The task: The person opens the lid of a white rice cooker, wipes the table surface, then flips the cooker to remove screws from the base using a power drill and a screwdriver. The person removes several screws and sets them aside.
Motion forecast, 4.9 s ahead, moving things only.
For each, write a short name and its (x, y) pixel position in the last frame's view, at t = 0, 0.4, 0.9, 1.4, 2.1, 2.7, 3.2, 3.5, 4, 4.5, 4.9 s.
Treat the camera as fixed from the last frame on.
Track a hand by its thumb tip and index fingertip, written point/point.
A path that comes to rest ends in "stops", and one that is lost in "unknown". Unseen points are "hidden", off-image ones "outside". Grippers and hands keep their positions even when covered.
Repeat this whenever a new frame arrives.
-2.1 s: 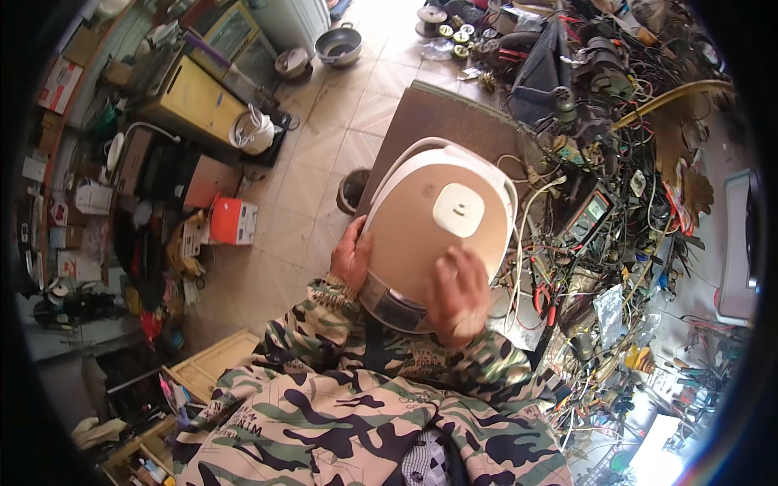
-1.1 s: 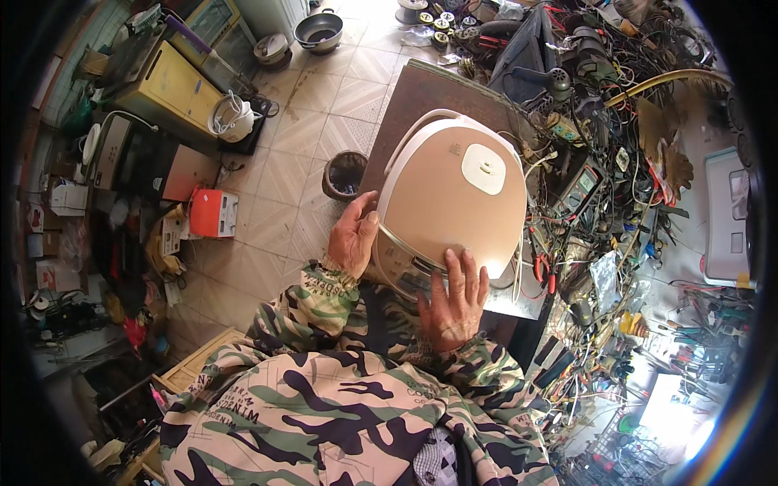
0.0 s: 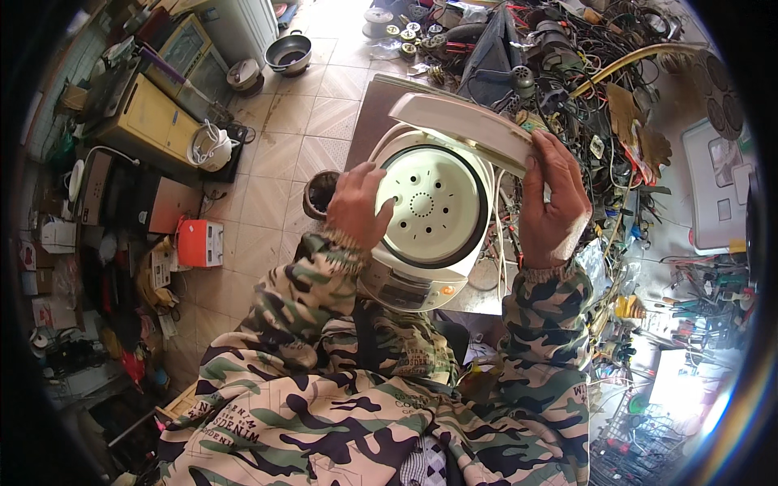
white and rose-gold rice cooker: (428, 216) (443, 212) (456, 208) (469, 216) (467, 216) (462, 210) (463, 209) (452, 207) (420, 217) (420, 218) (410, 219)
white perforated steamer tray: (425, 204) (423, 205) (424, 205) (426, 196) (372, 179) (446, 199) (455, 201) (452, 198) hidden hidden hidden
left hand: (387, 200)/(381, 172) (394, 167)/(389, 148) (388, 164)/(389, 152) (374, 144)/(369, 136) (297, 142)/(298, 138) (370, 159)/(365, 153) (386, 174)/(391, 150) (371, 176)/(371, 147) (300, 220)/(296, 205) (389, 213)/(362, 178) (365, 205)/(342, 177)
right hand: (534, 160)/(539, 133) (535, 129)/(539, 104) (532, 120)/(539, 94) (532, 116)/(537, 94) (537, 101)/(541, 80) (534, 106)/(537, 85) (535, 110)/(542, 87) (525, 158)/(531, 133) (407, 307)/(423, 274) (462, 251)/(452, 254) (461, 239)/(445, 242)

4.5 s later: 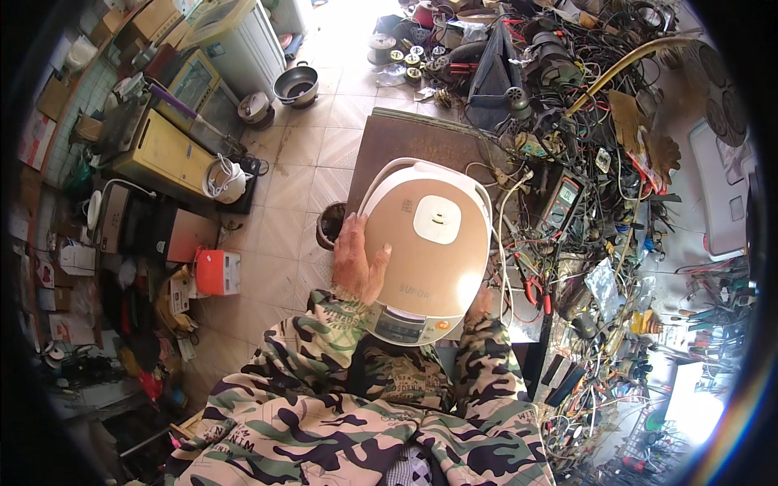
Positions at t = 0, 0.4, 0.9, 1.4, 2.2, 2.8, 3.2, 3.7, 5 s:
white and rose-gold rice cooker: (423, 250) (411, 253) (378, 244) (379, 245) (386, 244) (421, 239) (427, 237) (426, 235) (511, 286)
left hand: (386, 249)/(359, 216) (364, 243)/(342, 215) (315, 233)/(314, 216) (311, 230)/(315, 215) (330, 231)/(326, 215) (374, 225)/(351, 210) (384, 220)/(356, 205) (382, 222)/(353, 211) (450, 260)/(463, 263)
right hand: (470, 280)/(461, 282) (466, 269)/(452, 273) (451, 257)/(435, 273) (441, 254)/(423, 252) (449, 250)/(431, 246) (461, 243)/(440, 241) (463, 239)/(444, 240) (459, 235)/(441, 238) (574, 293)/(553, 299)

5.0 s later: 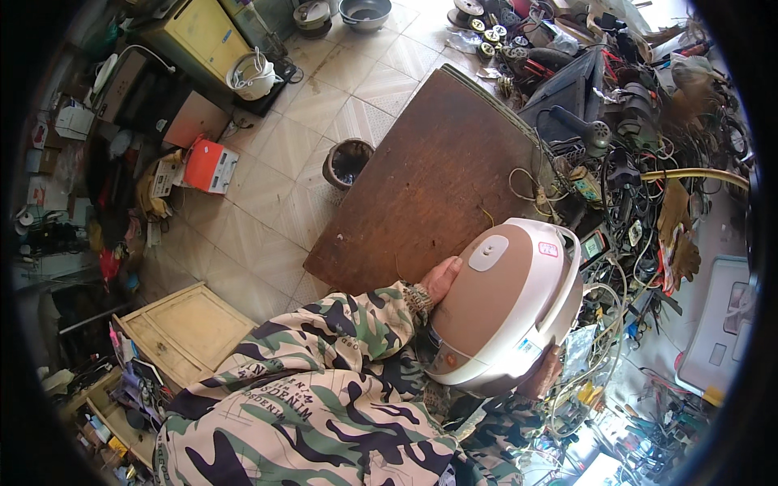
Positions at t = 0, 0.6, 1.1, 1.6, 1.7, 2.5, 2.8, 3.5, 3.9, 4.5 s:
white and rose-gold rice cooker: (501, 306) (503, 307) (503, 307) (500, 311) (506, 313) (544, 343) (546, 343) (550, 341) stops
left hand: (458, 258)/(467, 264) (453, 257)/(456, 258) (383, 181)/(388, 176) (445, 264)/(445, 265) (449, 265)/(449, 265) (504, 319)/(489, 278) (503, 321)/(486, 281) (500, 324)/(495, 292) (452, 334)/(450, 316) (372, 278)/(374, 278)
right hand: (562, 349)/(538, 342) (567, 343)/(546, 335) (563, 343)/(540, 344) (552, 345)/(538, 337) (555, 344)/(539, 337) (554, 394)/(557, 392) (552, 392)/(560, 387) (561, 394)/(562, 396) (571, 437)/(574, 438) (544, 434)/(547, 431)

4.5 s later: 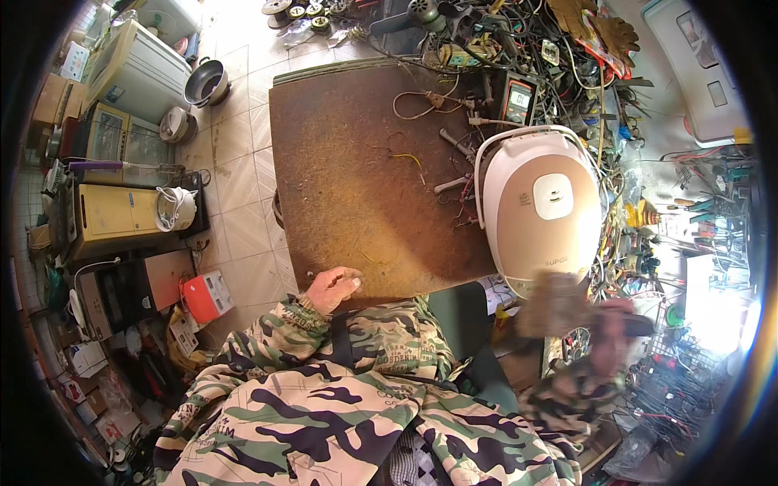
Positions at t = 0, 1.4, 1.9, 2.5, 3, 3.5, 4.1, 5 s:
wide dusting brush: (571, 311) (457, 155) (462, 189) (470, 202) (476, 216) (468, 211) (447, 146) (374, 87)
short yellow wire: (411, 160) (411, 160) (417, 163) (430, 178) (462, 115) (459, 115) hidden hidden
left hand: (356, 280)/(360, 277) (315, 288)/(317, 281) (400, 178)/(400, 167) (423, 190)/(419, 188) (460, 134)/(452, 121) (427, 183)/(430, 176) (423, 207)/(417, 203) (276, 317)/(279, 310)
right hand: (602, 304)/(604, 299) (454, 155)/(463, 154) (463, 195)/(472, 186) (471, 215)/(482, 203) (478, 231)/(489, 218) (470, 225)/(480, 211) (438, 160)/(446, 148) (371, 103)/(370, 85)

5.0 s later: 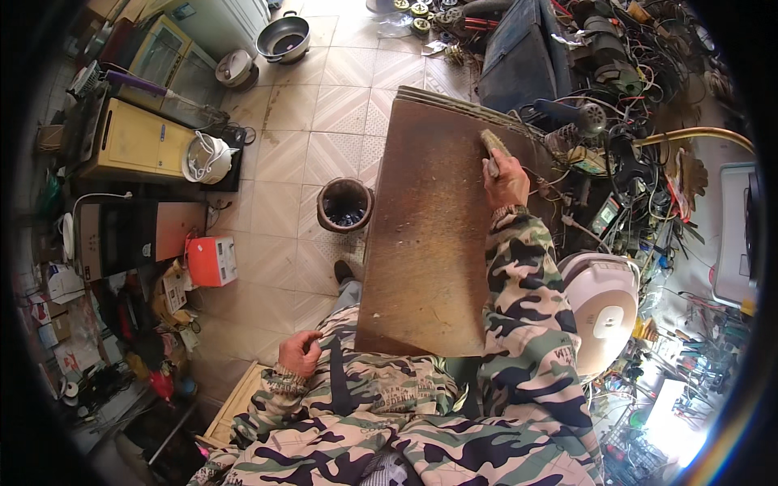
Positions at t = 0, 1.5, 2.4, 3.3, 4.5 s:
wide dusting brush: (496, 148) (424, 305) (518, 277) (497, 304) (480, 235)
left hand: (315, 342)/(318, 335) (299, 315)/(304, 312) (303, 317)/(308, 313) (395, 261)/(400, 246) (282, 333)/(278, 328)
right hand: (486, 162)/(492, 145) (421, 300)/(430, 298) (512, 277)/(521, 273) (496, 299)/(503, 297) (473, 233)/(480, 230)

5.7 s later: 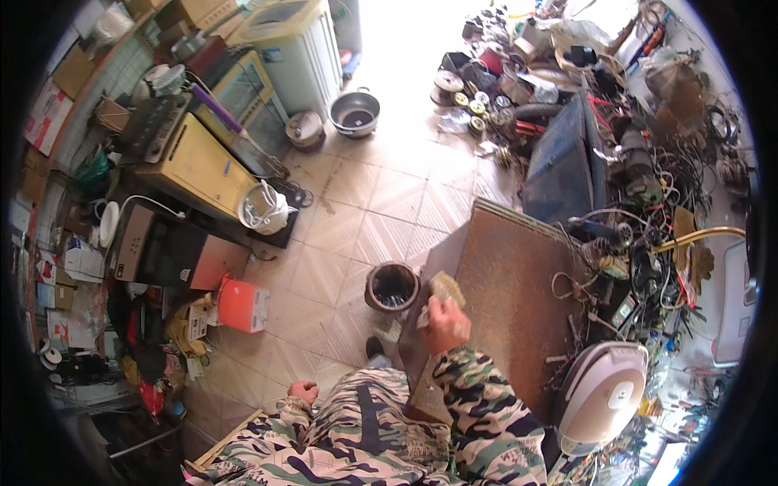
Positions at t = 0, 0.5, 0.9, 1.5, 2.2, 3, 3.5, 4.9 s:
wide dusting brush: (445, 292) (494, 390) (441, 303) (515, 255) (504, 381) (424, 323) (552, 354) (483, 357)
left hand: (317, 389)/(314, 386) (323, 384)/(322, 382) (308, 374)/(308, 372) (297, 377)/(297, 375) (305, 364)/(304, 361) (299, 375)/(298, 373) (309, 369)/(308, 367) (387, 340)/(386, 335)
right hand: (425, 311)/(432, 303) (505, 383)/(504, 388) (435, 302)/(445, 298) (511, 268)/(515, 255) (491, 393)/(506, 384) (419, 318)/(427, 319) (545, 358)/(554, 350) (484, 363)/(486, 356)

